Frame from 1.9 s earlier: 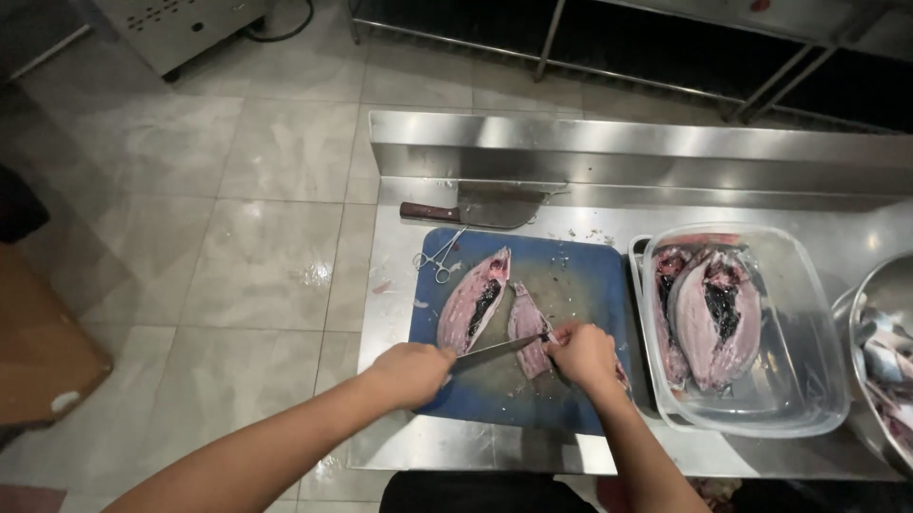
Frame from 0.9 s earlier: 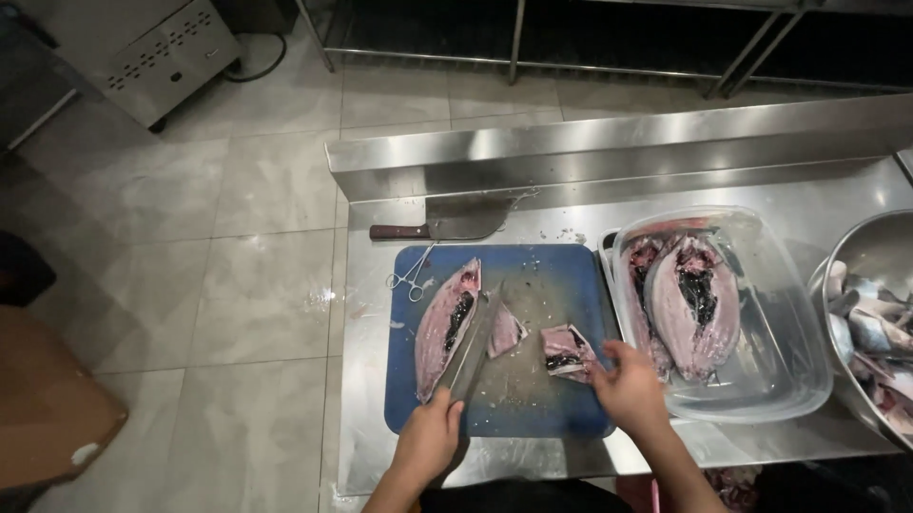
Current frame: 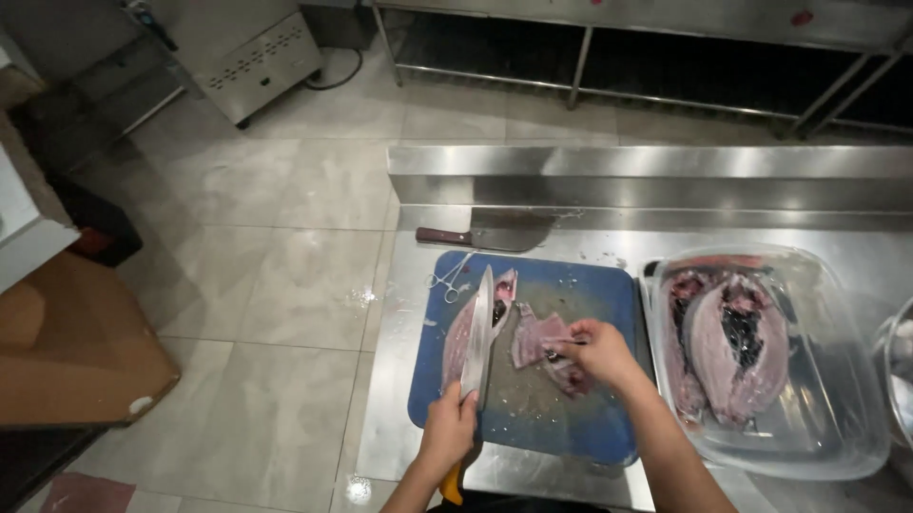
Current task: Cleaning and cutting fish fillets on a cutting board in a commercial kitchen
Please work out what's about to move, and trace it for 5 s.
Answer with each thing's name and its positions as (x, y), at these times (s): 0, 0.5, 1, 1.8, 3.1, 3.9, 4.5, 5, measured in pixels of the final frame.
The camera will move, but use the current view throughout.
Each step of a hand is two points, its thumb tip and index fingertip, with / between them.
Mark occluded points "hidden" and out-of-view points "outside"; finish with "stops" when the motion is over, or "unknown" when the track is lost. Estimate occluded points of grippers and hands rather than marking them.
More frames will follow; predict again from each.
yellow-handled knife: (472, 370) (437, 375) (412, 370) (482, 384) (461, 431) (456, 439) (417, 393) (467, 393)
long split fish fillet: (468, 331) (473, 332) (464, 353) (463, 365) (467, 364) (451, 363) (451, 360) (477, 367)
small fish chunk with black stripe: (559, 342) hidden hidden (577, 335) stops
left hand: (474, 393)/(465, 411) (440, 398)/(433, 414) (420, 389)/(422, 405) (463, 446)/(465, 407) (456, 490)/(446, 479) (427, 501)/(435, 484) (411, 433)/(407, 436) (447, 459)/(454, 427)
right hand: (550, 347)/(566, 345) (497, 308)/(480, 294) (463, 352)/(455, 352) (507, 357)/(507, 338) (505, 379)/(512, 366) (518, 372)/(540, 375) (463, 378)/(478, 359) (516, 381)/(516, 355)

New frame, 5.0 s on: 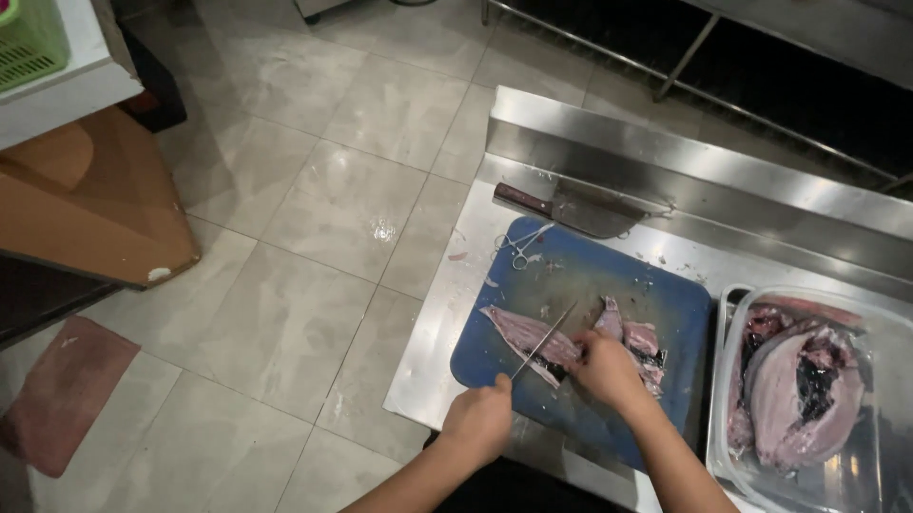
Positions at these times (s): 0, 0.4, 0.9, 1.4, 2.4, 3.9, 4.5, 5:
yellow-handled knife: (525, 365) (533, 365) (531, 363) (528, 365) (469, 344) (521, 319) stops
square fish piece with black stripe: hidden hidden hidden hidden (565, 351) (643, 376) (659, 379) (649, 373)
left hand: (486, 421)/(497, 392) (503, 419)/(511, 400) (501, 408)/(507, 393) (506, 405)/(507, 396) (464, 370)/(455, 376) (591, 338)/(590, 339) (648, 380)/(655, 378) (629, 378)/(628, 378)
right hand: (568, 366)/(574, 340) (548, 359)/(565, 338) (550, 356)/(562, 334) (550, 359)/(562, 341) (554, 348)/(559, 343) (652, 386)/(651, 369) (656, 395)/(654, 375) (649, 389)/(646, 364)

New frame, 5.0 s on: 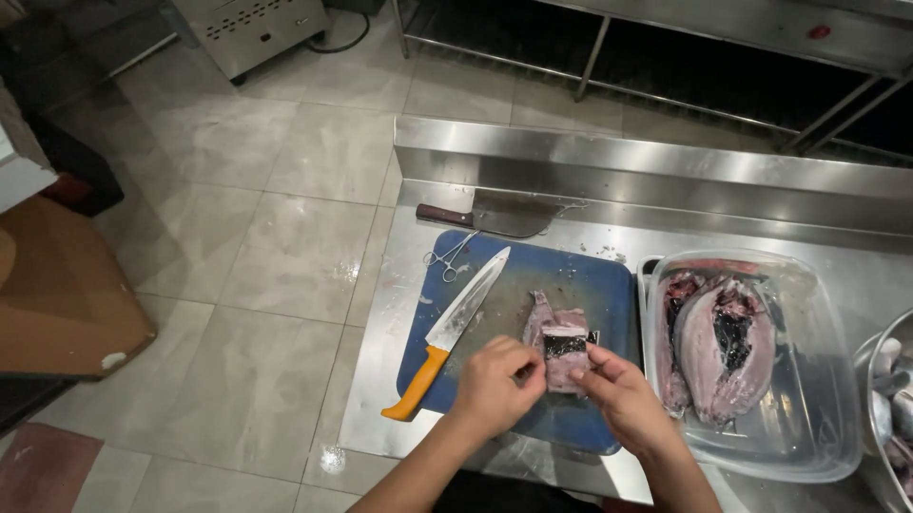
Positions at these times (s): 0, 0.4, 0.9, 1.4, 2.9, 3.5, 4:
square fish piece with black stripe: (565, 358) (555, 358) (555, 371) (549, 375) (547, 362) (551, 363) (544, 366)
left hand: (540, 366)/(540, 367) (557, 376)/(535, 361) (544, 361)/(536, 360) (544, 364)/(523, 363) (526, 383)/(530, 387) (526, 385)/(527, 377) (523, 388)/(519, 390)
right hand: (573, 373)/(569, 349) (559, 374)/(548, 350) (563, 380)/(553, 369) (556, 385)/(547, 353) (558, 372)/(550, 347) (563, 371)/(556, 352) (553, 374)/(544, 358)

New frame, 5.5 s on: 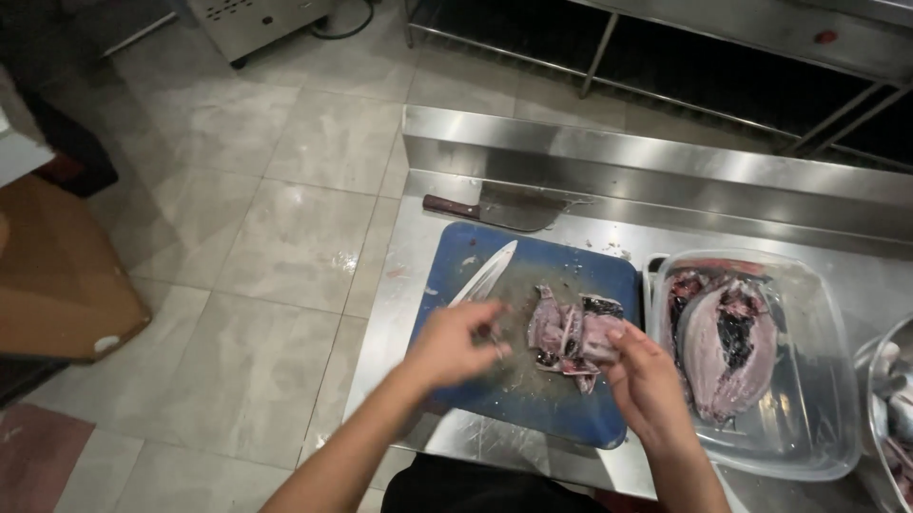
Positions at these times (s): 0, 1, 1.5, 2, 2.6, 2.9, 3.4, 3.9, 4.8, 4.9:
metal forceps: (494, 332) (541, 356) (541, 348) (542, 352) (537, 349) (541, 354) (541, 353) (540, 347) stops
left hand: (507, 350)/(512, 309) (525, 393)/(529, 355) (521, 377)/(525, 350) (526, 388)/(513, 363) (521, 376)/(516, 365) (524, 388)/(512, 371) (521, 384)/(506, 375) (521, 377)/(509, 373) (531, 377)/(529, 355) (530, 379)/(526, 358)

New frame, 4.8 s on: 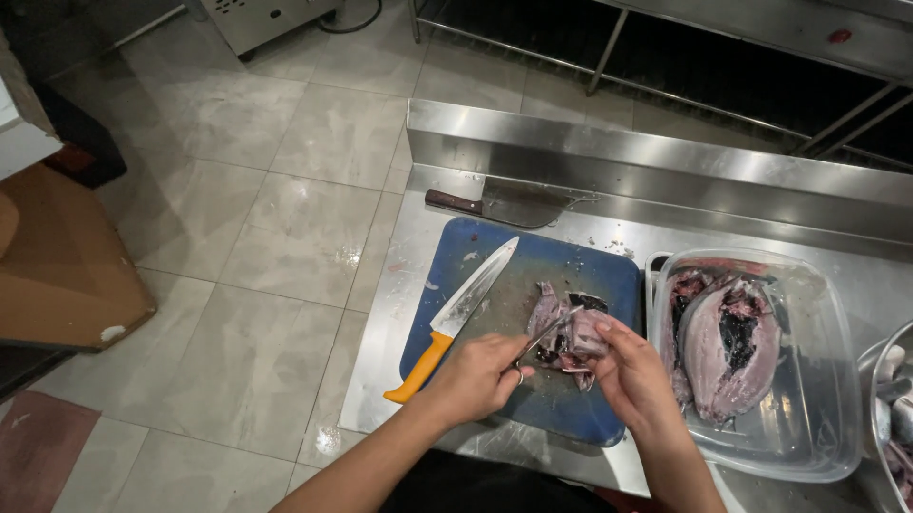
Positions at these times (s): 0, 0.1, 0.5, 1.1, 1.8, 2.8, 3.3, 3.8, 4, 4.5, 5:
metal forceps: (539, 338) (539, 338) (539, 350) (539, 350) (539, 349) (498, 315) (487, 361) (485, 346) stops
tapered fish tail piece: (545, 309) (545, 309) (545, 309) (545, 309) (545, 309) (545, 309) (545, 309) (545, 309) (545, 309) (537, 304) (523, 315)
square fish piece with black stripe: (588, 332) (588, 333) (589, 332) (592, 333) (591, 331) (591, 332) (562, 353) (558, 324) (552, 323) (537, 319) (526, 320)
left hand: (529, 370)/(528, 348) (529, 372)/(525, 352) (528, 384)/(525, 353) (524, 384)/(523, 363) (521, 381)/(519, 365) (505, 335)/(498, 304) (464, 379)/(470, 383) (454, 370)/(469, 360) stops
right hand: (596, 327)/(585, 314) (597, 328)/(583, 314) (599, 328)/(584, 313) (600, 327)/(586, 315) (600, 329)/(589, 315) (600, 330)/(596, 316) (562, 363)/(568, 331) (556, 323)/(611, 306) (550, 330)/(581, 305) (528, 343)/(551, 313) (529, 343)/(533, 304)

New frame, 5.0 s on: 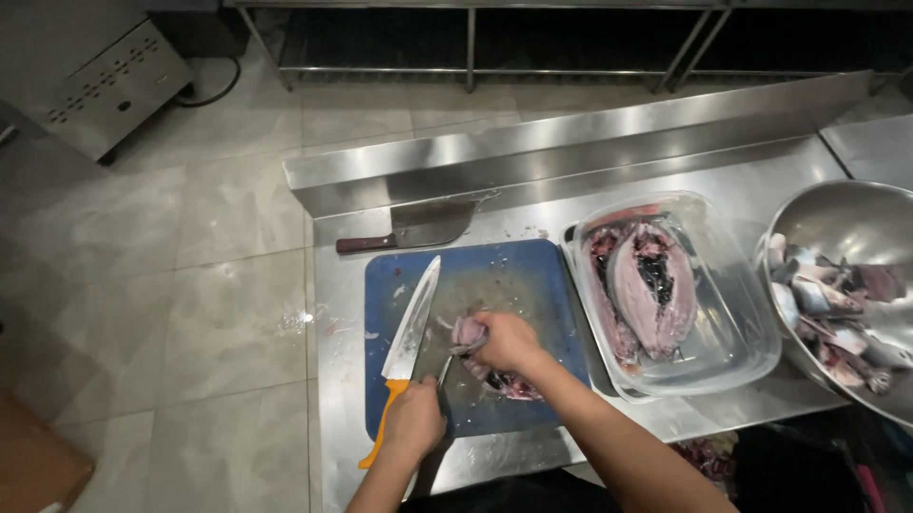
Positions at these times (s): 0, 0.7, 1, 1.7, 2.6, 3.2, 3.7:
tapered fish tail piece: (465, 332) (503, 302) (561, 278) (859, 312) (823, 313) stops
square fish piece with black stripe: (469, 336) (512, 309) (573, 292) (877, 316) hidden hidden hidden
small fish chunk with black stripe: (506, 317) (506, 317) (506, 317) (506, 317) (506, 317) (496, 320) (662, 276)
fish head piece: (508, 383) (508, 383) (508, 383) (508, 383) (503, 383) (497, 340) (656, 296)
left hand: (424, 414)/(432, 397) (436, 419)/(431, 401) (441, 421)/(430, 402) (443, 421)/(432, 400) (439, 417)/(430, 394) (445, 412)/(434, 388) (458, 391)/(444, 349)
right hand: (479, 357)/(471, 318) (511, 328)/(506, 295) (560, 306)/(558, 270) outside (501, 400)/(505, 374) (508, 335)/(488, 330) (653, 275)/(664, 270)

